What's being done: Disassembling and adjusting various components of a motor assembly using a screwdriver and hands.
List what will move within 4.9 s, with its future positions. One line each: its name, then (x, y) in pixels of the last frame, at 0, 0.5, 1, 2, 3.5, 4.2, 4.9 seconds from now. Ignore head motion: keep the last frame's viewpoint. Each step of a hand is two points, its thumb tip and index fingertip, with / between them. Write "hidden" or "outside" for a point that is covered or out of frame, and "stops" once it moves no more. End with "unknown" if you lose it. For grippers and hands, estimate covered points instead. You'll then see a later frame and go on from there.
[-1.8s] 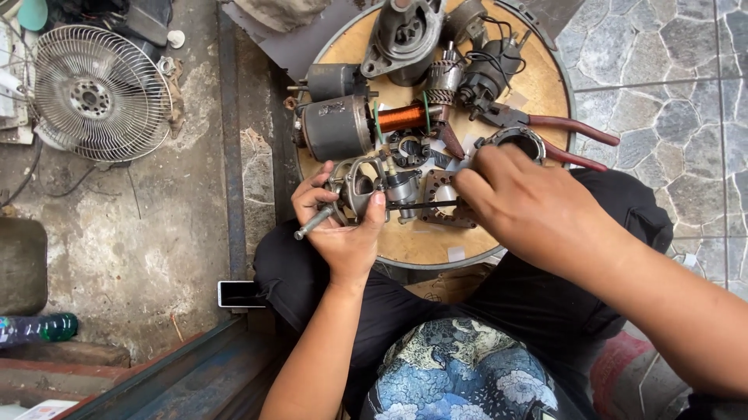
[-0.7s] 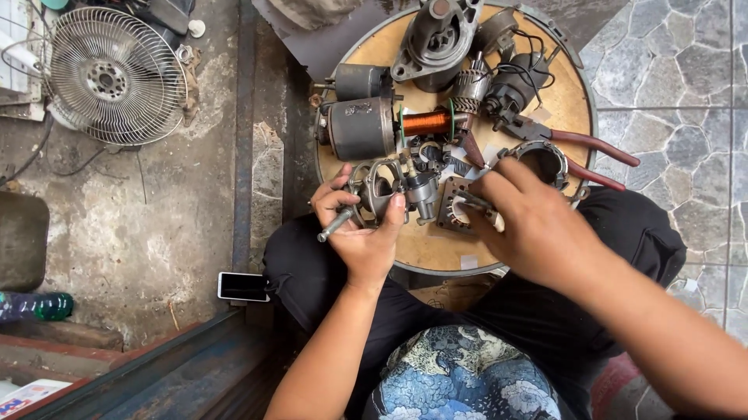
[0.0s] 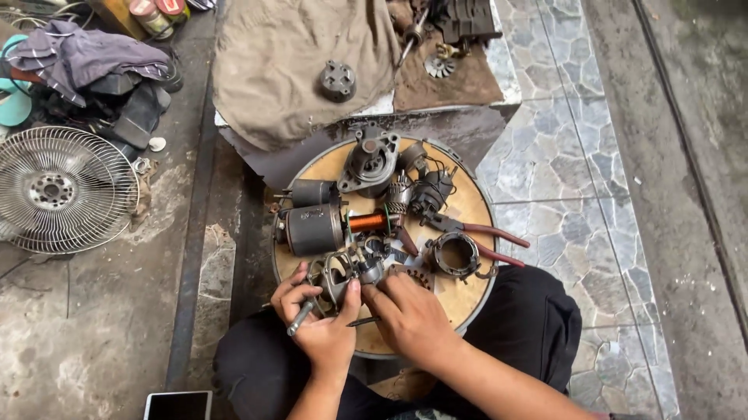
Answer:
dark screwdriver: (376, 320) (381, 323) (381, 328) (395, 325) (391, 324) stops
right hand: (373, 303)/(364, 282) (375, 307)/(369, 287) (378, 308)/(373, 291) stops

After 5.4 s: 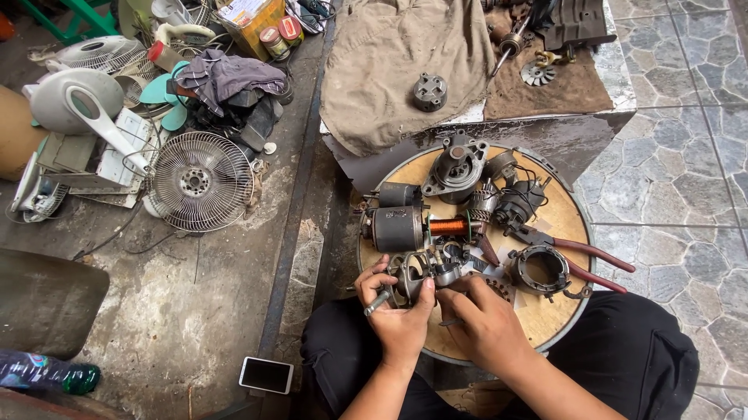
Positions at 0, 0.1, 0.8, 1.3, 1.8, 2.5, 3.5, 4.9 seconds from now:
left hand: (428, 284)/(395, 282) (428, 283)/(394, 282) (427, 283)/(394, 281) (427, 283)/(394, 282) (426, 282)/(393, 281) (428, 283)/(384, 263) (430, 278)/(385, 268) (431, 278)/(389, 270)
right hand: (450, 318)/(440, 292) (447, 308)/(439, 286) (442, 308)/(438, 285) (449, 313)/(439, 292) (442, 306)/(436, 285) (440, 305)/(437, 286) (447, 295)/(441, 288) (442, 298)/(434, 293)

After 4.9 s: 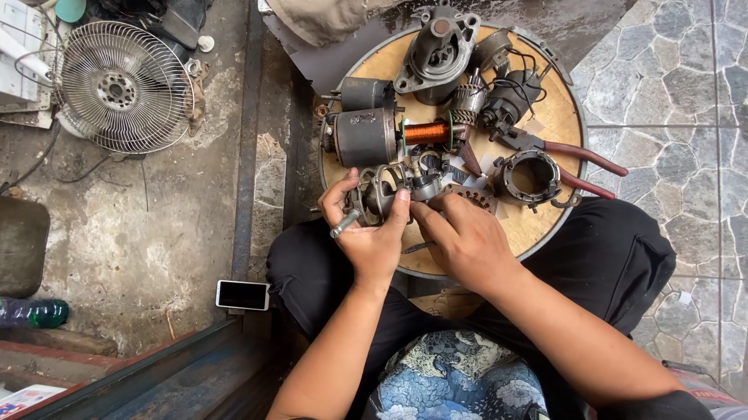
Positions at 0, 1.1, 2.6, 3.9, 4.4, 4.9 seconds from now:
dark screwdriver: (429, 244) (437, 234) (437, 237) (460, 206) (463, 199) (466, 188)
left hand: (409, 190)/(358, 183) (411, 192)/(360, 183) (411, 192)/(360, 183) (411, 192)/(365, 182) (409, 241)/(392, 182) (419, 230)/(417, 189)
right hand: (422, 214)/(413, 209) (424, 215)/(418, 205) (423, 209)/(416, 200) (433, 211)/(431, 177) (437, 208)/(434, 187) (437, 198)/(434, 180)

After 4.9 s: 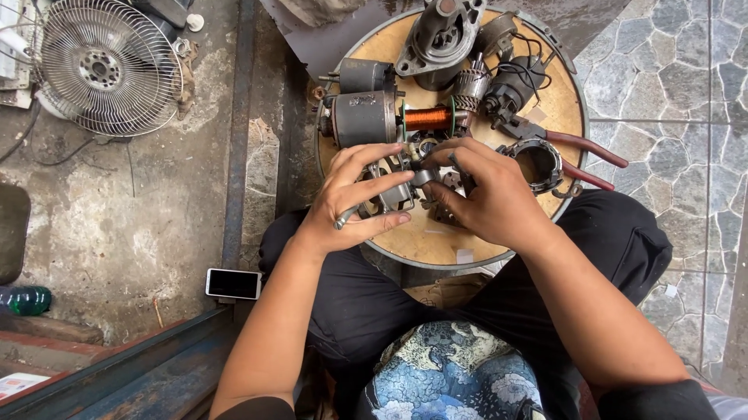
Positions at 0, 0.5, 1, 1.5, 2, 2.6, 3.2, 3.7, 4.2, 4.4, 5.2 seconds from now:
dark screwdriver: (463, 175) (463, 178) (464, 176) (459, 173) (445, 198) (430, 215) (450, 210) (516, 142) (498, 202) (497, 202) (495, 191)
left hand: (414, 218)/(413, 175) (409, 207)/(411, 185) (415, 217)/(405, 171) (412, 200)/(395, 170) (409, 196)/(394, 172) (411, 204)/(399, 176) (415, 212)/(401, 175) (406, 208)/(395, 177) (405, 212)/(396, 183) stops
right hand: (433, 185)/(430, 166) (434, 181)/(435, 172) (431, 184)/(435, 176) (430, 180)/(431, 176) (435, 200)/(430, 185) (428, 205)/(425, 199) (426, 217)/(428, 183) (515, 142)/(498, 99) (527, 214)/(519, 206) (528, 214)/(519, 205) (515, 178)/(519, 198)

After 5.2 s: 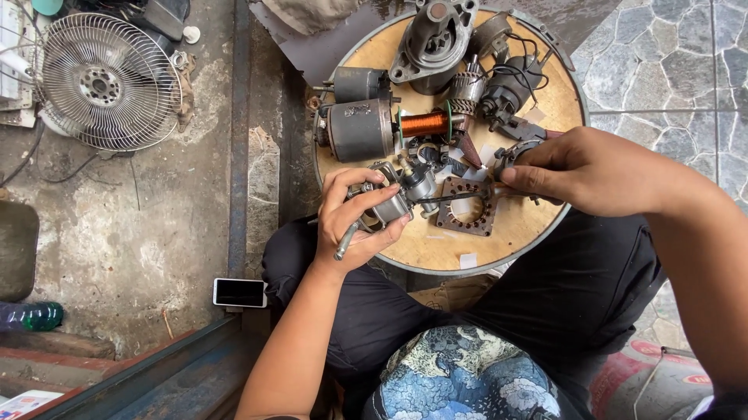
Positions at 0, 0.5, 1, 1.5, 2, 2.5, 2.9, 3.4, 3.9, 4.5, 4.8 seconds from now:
dark screwdriver: (493, 192) (492, 196) (491, 197) (488, 193) (484, 190) (445, 246) (425, 248) (420, 239) (427, 229) (429, 221) (433, 198)
left hand: (405, 218)/(395, 190) (404, 220)/(394, 192) (405, 221)/(393, 193) (401, 218)/(392, 190) (402, 219)/(391, 191) (404, 213)/(393, 186) (408, 214)/(396, 187) (407, 211)/(397, 182) (409, 210)/(395, 176) (410, 210)/(398, 181) (424, 215)/(402, 183)
right hand: (513, 179)/(518, 198) (513, 183)/(518, 202) (511, 185)/(518, 207) (512, 210)/(511, 182) (498, 199)/(508, 172) (432, 215)/(428, 208) (418, 211)/(411, 212) (417, 204)/(415, 203) (419, 208)/(426, 194) (421, 190)/(428, 198) (414, 196)/(422, 194)

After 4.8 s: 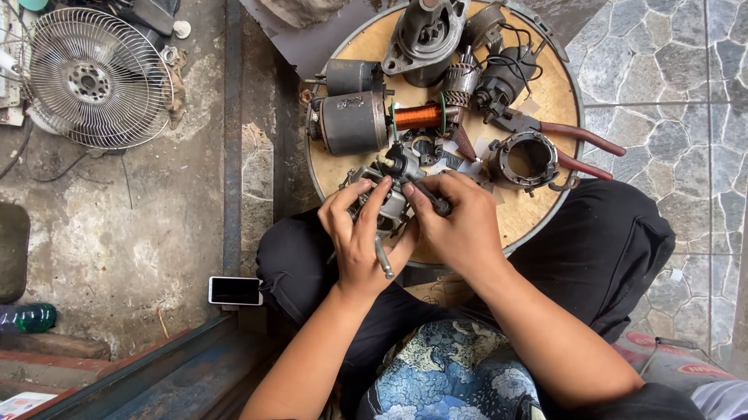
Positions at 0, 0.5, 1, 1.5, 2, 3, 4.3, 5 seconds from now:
metal fan motor housing with gearbox: (388, 199) (387, 202) (391, 199) (390, 195) (396, 186) (402, 191) (311, 171) (288, 179)
dark screwdriver: (427, 194) (423, 187) (431, 178) (436, 170) (453, 205) (461, 209) (424, 212) (410, 192)
left hand: (417, 211)/(395, 179) (412, 226)/(360, 164) (414, 225)/(377, 155) (419, 221)/(368, 162) (426, 185)/(360, 170) (440, 205)/(360, 194) (323, 206)/(248, 132) (262, 223)/(256, 152)
right hand: (407, 192)/(415, 190) (409, 191)/(414, 189) (407, 186)/(418, 189) (411, 190)/(413, 191) (421, 184)/(423, 178) (429, 204)/(428, 187) (438, 211)/(427, 201) (420, 215)/(415, 194)

